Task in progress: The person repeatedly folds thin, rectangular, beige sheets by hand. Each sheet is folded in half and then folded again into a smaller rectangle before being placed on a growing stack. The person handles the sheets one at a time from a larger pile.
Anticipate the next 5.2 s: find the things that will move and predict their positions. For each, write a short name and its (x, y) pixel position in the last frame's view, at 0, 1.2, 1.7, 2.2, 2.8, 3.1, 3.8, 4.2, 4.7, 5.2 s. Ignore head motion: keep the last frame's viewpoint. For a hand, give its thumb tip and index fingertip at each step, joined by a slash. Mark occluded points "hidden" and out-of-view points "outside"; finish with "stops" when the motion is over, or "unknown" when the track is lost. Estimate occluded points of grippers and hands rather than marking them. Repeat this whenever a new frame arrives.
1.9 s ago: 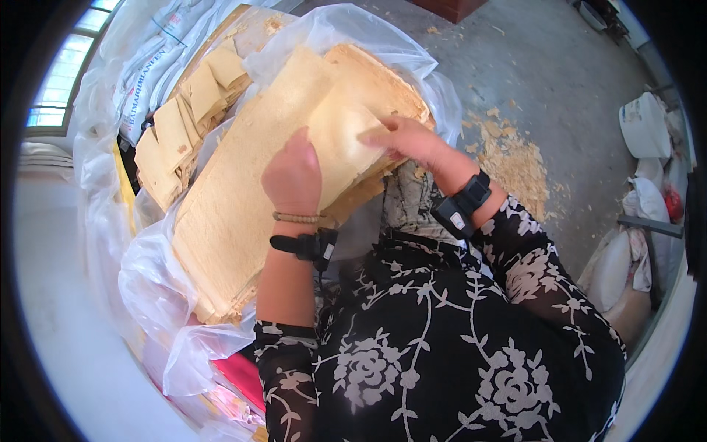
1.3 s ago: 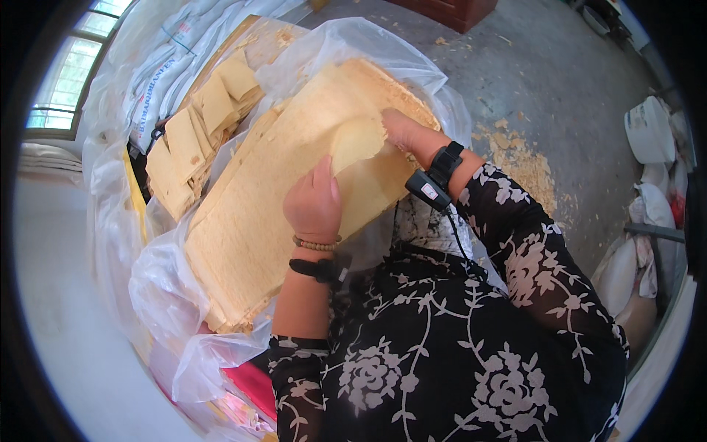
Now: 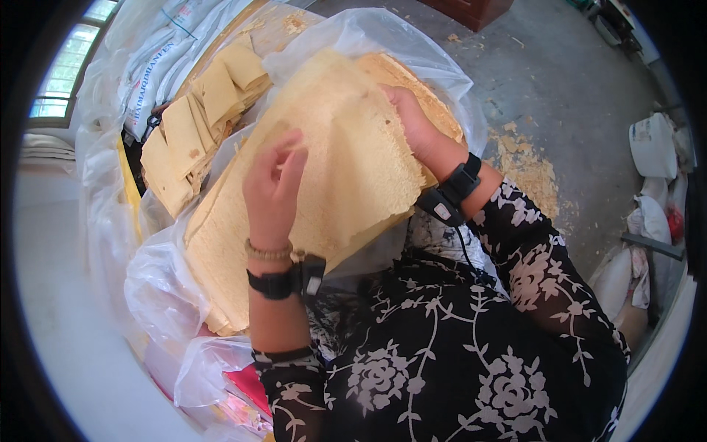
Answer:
thin beige sheet: (337, 155) (336, 171) (335, 172) (338, 174) (331, 169) (308, 169) (198, 273) (268, 226) (223, 260) (248, 227)
left hand: (309, 160)/(297, 132) (307, 136)/(305, 114) (331, 131)/(314, 121) (336, 136)/(326, 131) (361, 239)/(305, 184) (335, 221)/(317, 206) (133, 287)/(141, 283) (354, 295)/(345, 281) (300, 252)/(276, 236) (290, 266)/(268, 259)
right hand: (359, 110)/(350, 106) (353, 126)/(344, 123) (358, 131)/(341, 122) (363, 131)/(360, 124) (353, 114)/(353, 87) (332, 188)/(327, 180) (317, 228)/(301, 201) (308, 216)/(312, 227) (211, 252)/(235, 250) (280, 188)/(283, 194)

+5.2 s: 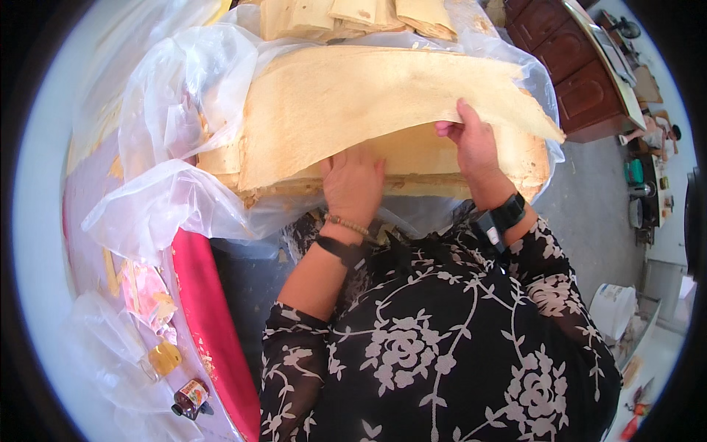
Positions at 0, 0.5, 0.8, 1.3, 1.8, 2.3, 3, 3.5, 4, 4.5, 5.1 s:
thin beige sheet: (381, 99) (388, 96) (393, 99) (341, 80) (386, 50) (412, 55) (446, 83) (465, 64) (422, 37) (420, 109) (384, 117)
left hand: (378, 164)/(362, 141) (319, 139)/(310, 127) (311, 140)/(309, 134) (313, 136)/(317, 120) (345, 104)/(346, 97) (355, 96)/(360, 86) (358, 107)/(370, 95) (371, 96)/(378, 84) (371, 100)/(370, 87) (302, 148)/(308, 151) (269, 91)/(270, 86)
right hand: (460, 100)/(443, 106) (441, 132)/(439, 155) (321, 159)/(331, 133) (348, 106)/(361, 116) (406, 73)/(402, 94) (428, 84)/(418, 96) (476, 84)/(461, 88) (516, 42)/(500, 39) (427, 119)/(409, 80) (387, 180)/(385, 151) (497, 198)/(474, 207)

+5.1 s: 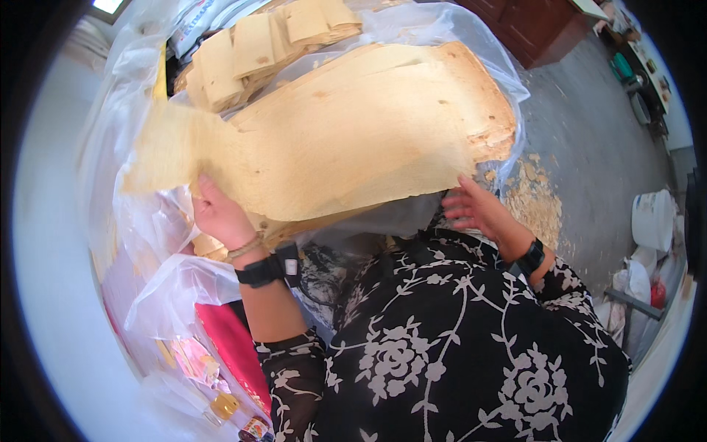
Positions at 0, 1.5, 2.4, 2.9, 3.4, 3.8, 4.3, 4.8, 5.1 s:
thin beige sheet: (315, 149) (343, 154) (311, 157) (312, 155) (309, 151) (315, 156) (318, 151) stops
left hand: (208, 181)/(209, 174) (293, 201)/(305, 197) (277, 196)/(277, 195) (282, 179)/(269, 184) (291, 207)/(281, 184) (267, 185)/(272, 187) (266, 169)/(249, 180) (340, 181)/(312, 143) (309, 189)/(289, 158)
right hand: (461, 173)/(446, 189) (421, 151)/(385, 143) (367, 147)/(368, 141) (342, 194)/(322, 166) (369, 156)/(349, 144) (358, 120)/(359, 123) (356, 117)/(373, 116) (327, 160)/(315, 124) (328, 169)/(320, 133)

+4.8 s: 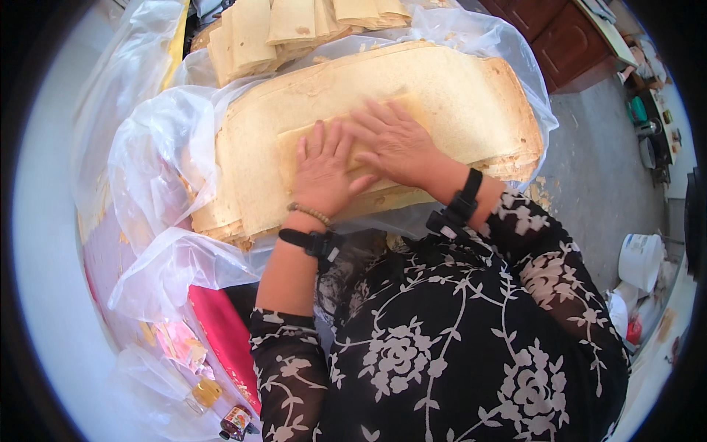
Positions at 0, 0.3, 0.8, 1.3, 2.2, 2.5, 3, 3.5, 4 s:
thin beige sheet: (351, 141) (346, 138) (315, 12) (325, 2) stops
small beige sheet scrap: hidden hidden hidden hidden hidden hidden hidden (298, 86) (266, 82)
left hand: (368, 174)/(345, 129) (332, 177)/(317, 140) (294, 45)/(290, 46) (294, 81)/(290, 78) (311, 95)/(295, 92) (308, 97)/(297, 91) (298, 97)/(285, 95) (300, 91)/(282, 95) (267, 90)/(273, 93)
right hand: (360, 151)/(355, 110) (359, 160)/(355, 120) (420, 125)/(421, 95) (419, 130)/(417, 98) (419, 124)/(417, 95) stops

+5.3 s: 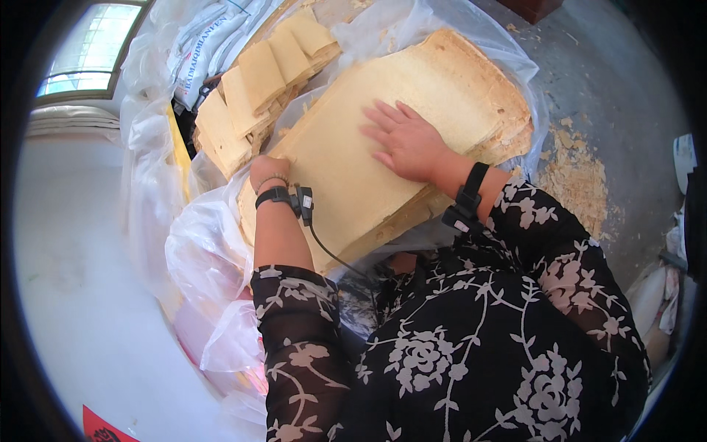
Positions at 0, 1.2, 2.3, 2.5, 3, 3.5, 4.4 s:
thin beige sheet: (348, 155) (348, 155) (393, 134) (392, 135) (385, 132) (365, 135) (374, 126)
left hand: (277, 159)/(269, 165) (413, 189)/(403, 155) (409, 185)/(400, 156) (409, 185)/(400, 156) (412, 184)/(400, 155) (447, 133)/(424, 107) (439, 132)/(438, 119)
right hand: (377, 152)/(365, 128) (508, 144)/(495, 142) (495, 123)/(483, 128) (483, 118)/(477, 125) (479, 104)/(469, 109) (446, 120)/(446, 131) (457, 94)/(456, 93)

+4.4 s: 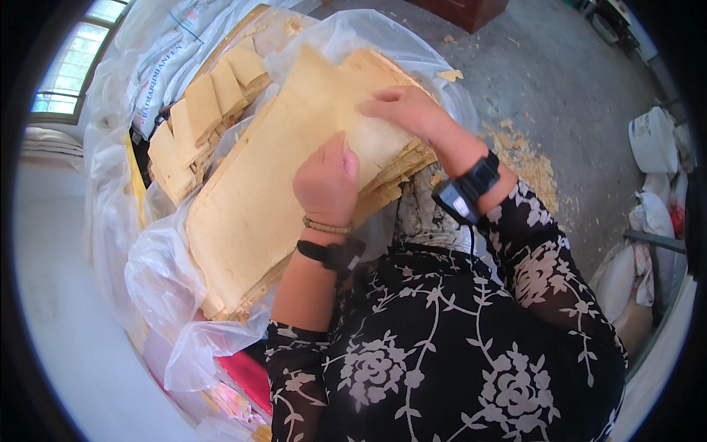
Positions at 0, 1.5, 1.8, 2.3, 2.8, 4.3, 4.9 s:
thin beige sheet: (293, 149) (229, 139) (267, 200) (260, 176) (243, 215) (224, 190) (237, 209)
left hand: (344, 147)/(341, 135) (274, 191)/(242, 153) (299, 238)/(268, 217) (199, 225)/(196, 213) (295, 277)/(284, 269) (246, 221)/(241, 211) (237, 293)/(237, 276)
right hand: (361, 110)/(367, 109) (287, 221)/(280, 209) (298, 235)/(289, 217) (282, 232)/(274, 207) (259, 252)/(262, 239) (216, 196)/(215, 188) (231, 272)/(234, 270)

